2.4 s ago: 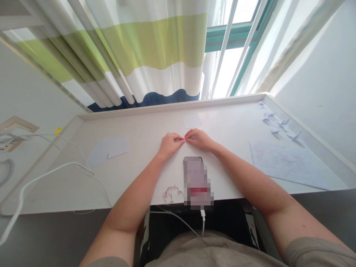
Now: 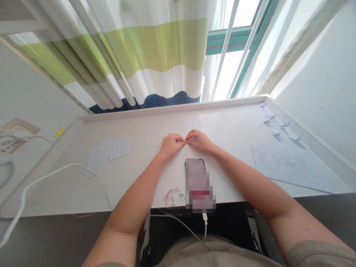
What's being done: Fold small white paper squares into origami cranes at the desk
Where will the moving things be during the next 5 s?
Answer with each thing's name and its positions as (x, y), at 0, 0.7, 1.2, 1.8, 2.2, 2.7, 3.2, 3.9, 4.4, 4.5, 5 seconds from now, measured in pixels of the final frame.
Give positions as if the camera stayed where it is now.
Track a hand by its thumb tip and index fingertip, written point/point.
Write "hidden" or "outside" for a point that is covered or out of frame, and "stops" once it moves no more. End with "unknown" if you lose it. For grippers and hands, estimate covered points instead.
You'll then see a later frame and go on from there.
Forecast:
left hand: (185, 142)/(186, 144) (185, 142)/(185, 143) (185, 144)/(187, 137) (187, 138)/(186, 140) (190, 139)/(187, 140) (188, 135)/(185, 139) (192, 140)/(189, 140) (193, 141)/(188, 149) stops
right hand: (186, 141)/(184, 142) (192, 138)/(185, 140) (188, 139)/(185, 141) (187, 137)/(186, 140) (187, 137)/(187, 137) (188, 133)/(189, 131) (187, 136)/(187, 136) (188, 137)/(186, 133) (189, 137)/(189, 138) (189, 137)/(189, 138) (189, 137)/(193, 139)

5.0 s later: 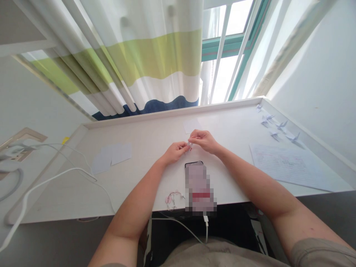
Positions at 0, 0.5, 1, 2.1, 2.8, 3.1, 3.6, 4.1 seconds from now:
small white folded origami paper: (190, 145) (190, 144) (189, 147) (189, 146) (189, 144) (184, 139) stops
left hand: (193, 146)/(190, 152) (192, 147)/(189, 153) (192, 146)/(190, 152) (193, 145)/(190, 152) (192, 144)/(190, 151) (187, 138)/(186, 144) (188, 140)/(185, 142) (188, 139)/(184, 140)
right hand: (188, 140)/(193, 142) (192, 131)/(195, 136) (187, 143)/(188, 145) (193, 130)/(190, 140) (190, 135)/(189, 142) (186, 140)/(187, 139) stops

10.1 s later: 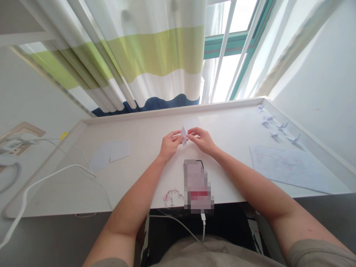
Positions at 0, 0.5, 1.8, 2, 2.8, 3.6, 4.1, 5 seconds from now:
left hand: (186, 136)/(183, 132) (186, 137)/(182, 133) (187, 138)/(185, 139) (188, 139)/(184, 140) (185, 137)/(181, 134) (188, 140)/(186, 138) (187, 139)/(185, 135) (187, 137)/(184, 135)

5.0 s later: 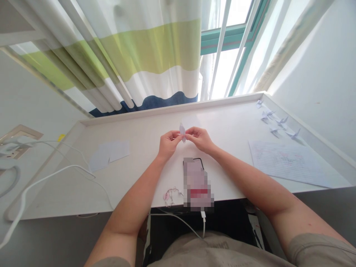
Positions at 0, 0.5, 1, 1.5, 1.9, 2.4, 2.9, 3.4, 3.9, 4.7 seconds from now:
small white folded origami paper: (182, 132) (184, 137) (185, 140) (184, 137) stops

